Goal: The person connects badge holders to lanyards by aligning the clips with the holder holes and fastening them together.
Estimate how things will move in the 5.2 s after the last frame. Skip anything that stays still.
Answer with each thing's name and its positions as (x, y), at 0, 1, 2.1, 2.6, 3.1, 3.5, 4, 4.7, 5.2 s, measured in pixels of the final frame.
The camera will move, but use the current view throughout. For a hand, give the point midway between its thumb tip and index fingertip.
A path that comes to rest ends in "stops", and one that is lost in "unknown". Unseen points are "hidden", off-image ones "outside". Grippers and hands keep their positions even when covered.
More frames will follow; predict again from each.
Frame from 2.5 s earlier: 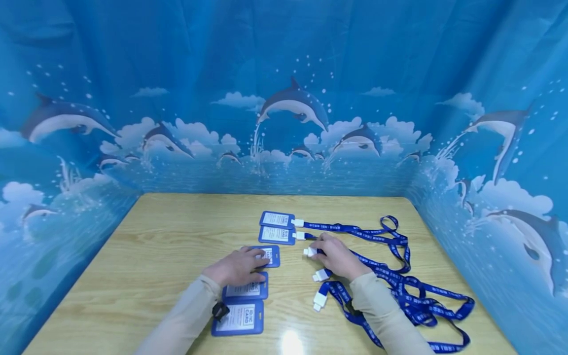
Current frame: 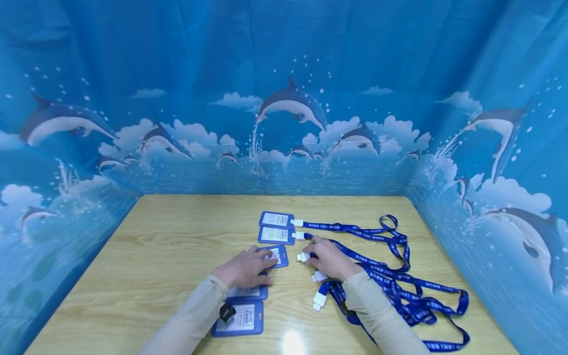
right hand: (302, 259) (301, 261) (297, 262) (297, 261) (296, 261) (294, 261) (294, 259) (306, 261) (310, 283)

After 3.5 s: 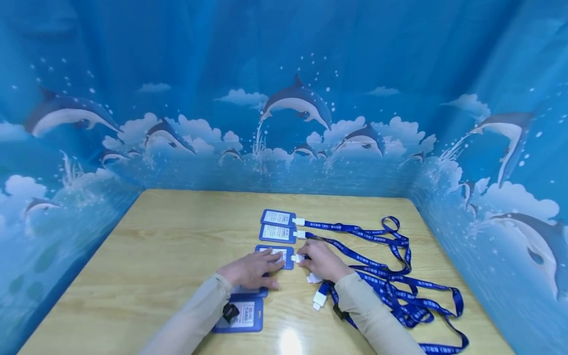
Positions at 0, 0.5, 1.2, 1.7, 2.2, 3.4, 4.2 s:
blue badge holder: (246, 288) (246, 288) (246, 288) (245, 283) (246, 283) (256, 281) (263, 281)
left hand: (283, 275) (287, 269) (281, 257) (262, 285) (255, 301) (266, 300) (273, 300)
right hand: (295, 260) (295, 258) (308, 260) (310, 283) (310, 283) (307, 273) (305, 274)

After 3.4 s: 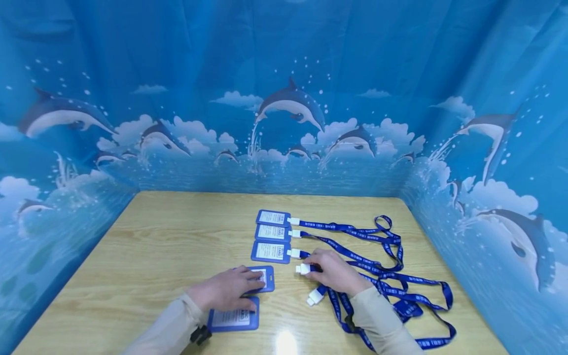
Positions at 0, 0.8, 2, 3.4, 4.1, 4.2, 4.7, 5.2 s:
blue badge holder: (252, 280) (259, 279) (261, 280) (264, 279) stops
blue lanyard with white clip: (381, 287) (376, 285) (373, 283) stops
left hand: (262, 298) (269, 298) (272, 298) (274, 298) unknown

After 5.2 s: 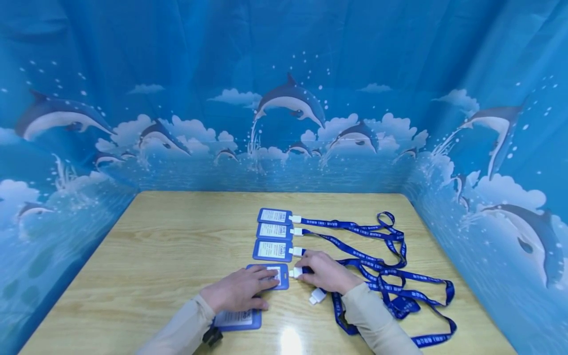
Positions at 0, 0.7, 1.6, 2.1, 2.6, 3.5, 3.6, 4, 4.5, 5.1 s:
blue lanyard with white clip: (352, 330) (352, 330) (352, 330) (352, 330) (352, 330) (357, 330) (357, 330) (358, 330) (358, 330) (388, 302)
right hand: (295, 274) (294, 275) (293, 274) (295, 272) (300, 262) (308, 296) (308, 297) (313, 300) (309, 291) (307, 294)

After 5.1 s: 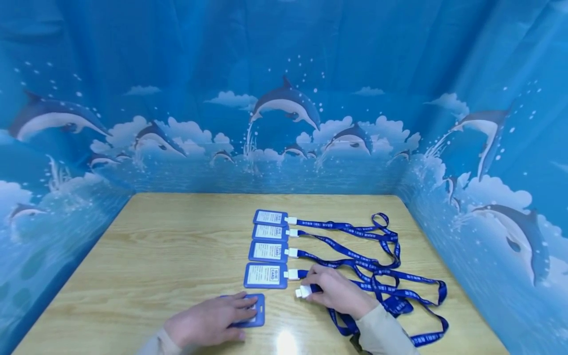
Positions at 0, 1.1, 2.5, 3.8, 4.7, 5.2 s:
blue badge holder: (240, 311) (247, 308) hidden (256, 308) stops
right hand: (302, 294) (298, 294) (294, 296) (291, 296) (287, 302) (287, 301)

